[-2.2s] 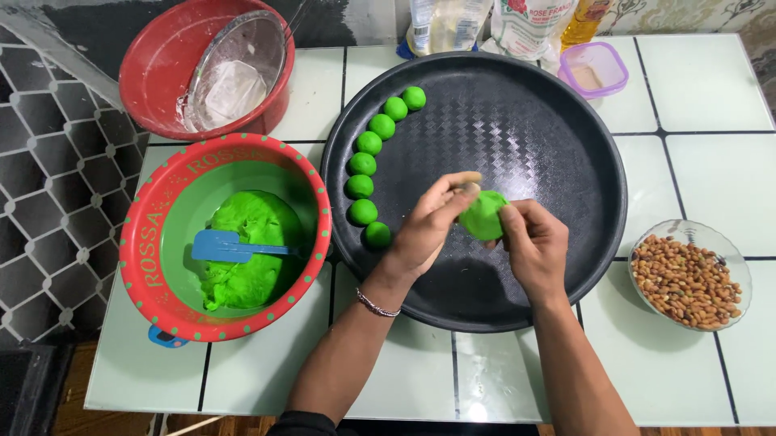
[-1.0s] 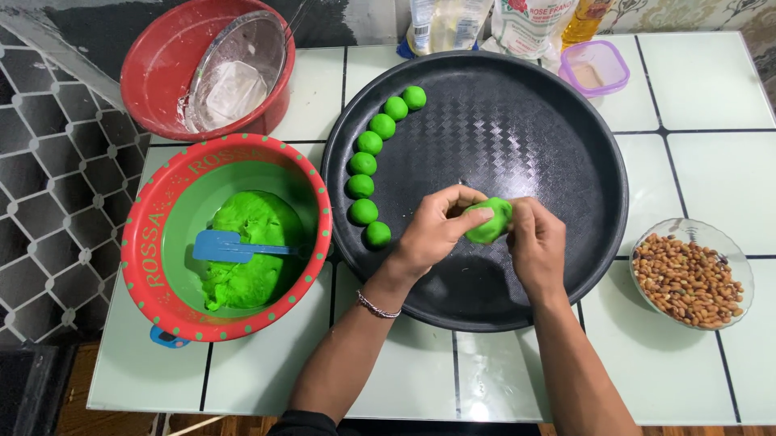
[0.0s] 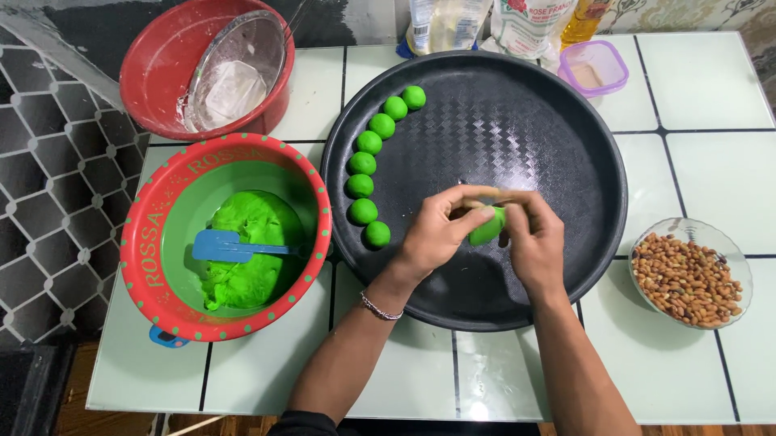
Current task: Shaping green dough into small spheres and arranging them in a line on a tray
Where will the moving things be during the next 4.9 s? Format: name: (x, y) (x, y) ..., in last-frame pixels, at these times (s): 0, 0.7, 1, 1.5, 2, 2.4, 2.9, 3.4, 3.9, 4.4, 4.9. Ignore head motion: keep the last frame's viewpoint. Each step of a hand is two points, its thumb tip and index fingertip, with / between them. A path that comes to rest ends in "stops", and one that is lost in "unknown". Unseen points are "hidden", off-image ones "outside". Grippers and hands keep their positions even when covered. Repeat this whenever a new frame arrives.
small piece of green dough: (486, 225) (487, 223) (484, 226) (481, 219) (488, 221) (487, 223) (512, 193) (450, 173) (462, 178) (450, 189) (443, 206)
left hand: (493, 212)/(497, 194) (489, 208)/(492, 205) (484, 200)/(489, 202) (478, 202)/(477, 183) (484, 204)/(469, 169) (491, 214)/(470, 165) (437, 167)/(462, 162) (382, 130)/(464, 109) (404, 128)/(485, 117) (393, 140)/(471, 131) (384, 159)/(464, 149)
right hand: (510, 204)/(497, 202) (508, 204)/(501, 212) (507, 204)/(500, 209) (519, 200)/(510, 179) (514, 205)/(503, 206) (511, 200)/(500, 196) (521, 191)/(523, 182) (449, 224)/(439, 174) (484, 209)/(472, 165) (453, 220)/(438, 166) (452, 259)/(446, 214)

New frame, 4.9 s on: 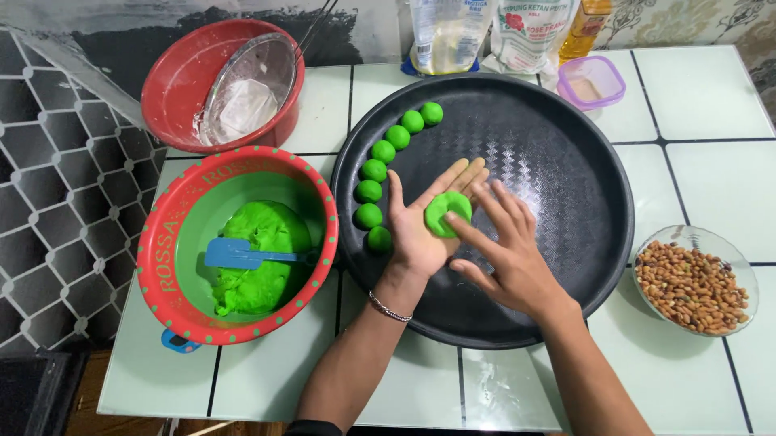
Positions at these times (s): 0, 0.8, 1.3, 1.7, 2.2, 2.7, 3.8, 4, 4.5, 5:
left hand: (391, 170)/(467, 160) (398, 177)/(476, 171) (388, 169)/(467, 160) (388, 168)/(464, 160) (407, 171)/(487, 172) (407, 174)/(489, 175) (393, 169)/(475, 163) (392, 168)/(475, 163) (397, 166)/(480, 164) (377, 170)/(453, 157)
right hand: (456, 265)/(450, 222) (465, 253)/(461, 204) (450, 261)/(450, 202) (444, 277)/(433, 228) (450, 275)/(442, 223) (460, 252)/(465, 194) (458, 268)/(451, 221) (460, 266)/(453, 218) (458, 265)/(454, 213) (460, 268)/(454, 225)

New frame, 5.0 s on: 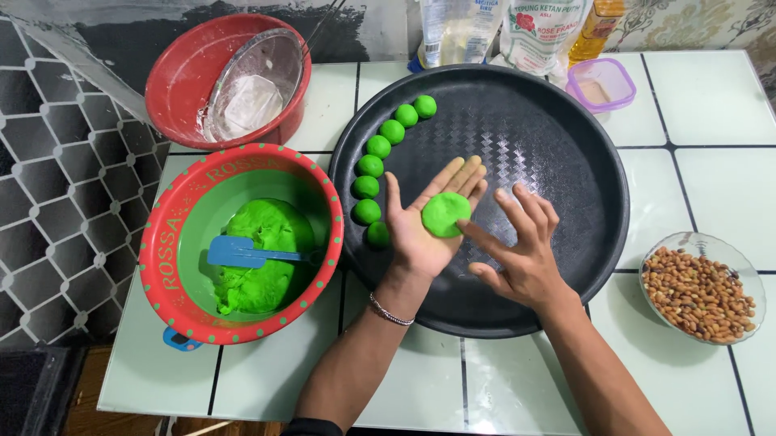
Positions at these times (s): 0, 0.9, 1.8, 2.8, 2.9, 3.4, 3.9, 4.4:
small piece of green dough: (446, 214) (464, 229) (463, 225) (468, 230) (466, 228) (473, 234) (467, 231) (446, 217)
left hand: (385, 171)/(462, 160) (415, 175)/(491, 176) (411, 176)/(486, 174) (414, 176)/(495, 174) (409, 177)/(488, 172) (425, 176)/(506, 182) (407, 173)/(502, 173) (381, 174)/(461, 160)
right hand: (468, 272)/(462, 228) (468, 270)/(465, 211) (452, 287)/(447, 241) (467, 291)/(464, 222) (460, 295)/(453, 231) (463, 289)/(457, 229) (471, 275)/(476, 209) (458, 285)/(459, 229)

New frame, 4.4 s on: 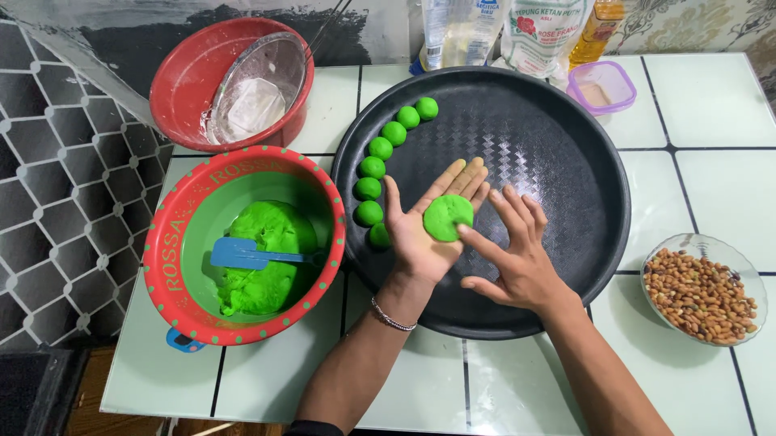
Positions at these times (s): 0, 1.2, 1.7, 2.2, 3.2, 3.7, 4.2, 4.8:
small piece of green dough: (447, 218) (463, 227) (462, 227) (461, 226) (461, 226) (469, 231) stops
left hand: (383, 175)/(463, 161) (404, 173)/(490, 169) (403, 173)/(489, 169) (401, 171)/(486, 166) (402, 172)/(485, 166) (416, 177)/(497, 177) stops
right hand: (460, 286)/(461, 230) (472, 275)/(470, 217) (474, 273)/(474, 214) (472, 283)/(464, 224) (479, 272)/(481, 207) (479, 275)/(472, 219) stops

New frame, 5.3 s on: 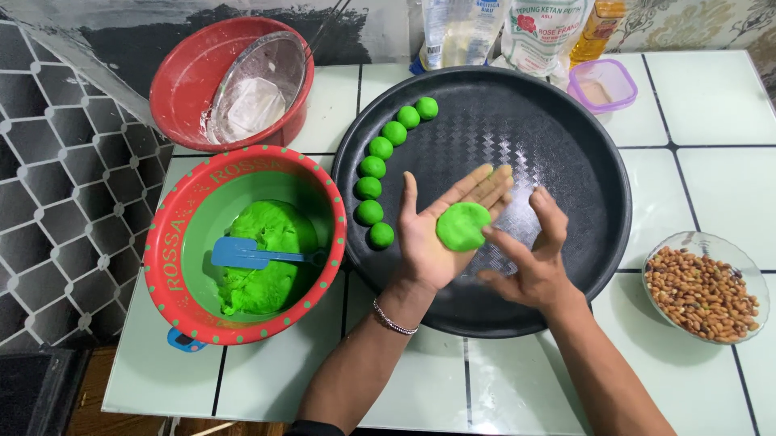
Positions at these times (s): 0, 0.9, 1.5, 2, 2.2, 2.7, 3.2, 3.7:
small piece of green dough: (463, 226) (470, 233) (470, 232) (474, 237) (471, 233) (477, 236) (458, 222) (472, 232)
left hand: (404, 172)/(489, 166) (413, 174)/(498, 173) (419, 176)/(500, 178) (424, 177)/(508, 185) (419, 175)/(503, 179) (435, 179)/(504, 185) (386, 177)/(475, 159) (408, 181)/(498, 170)
right hand: (479, 277)/(485, 233) (477, 277)/(475, 225) (466, 288)/(460, 241) (482, 271)/(480, 216) (482, 269)/(481, 214) (474, 286)/(467, 232) (484, 274)/(474, 228) (485, 272)/(478, 219)

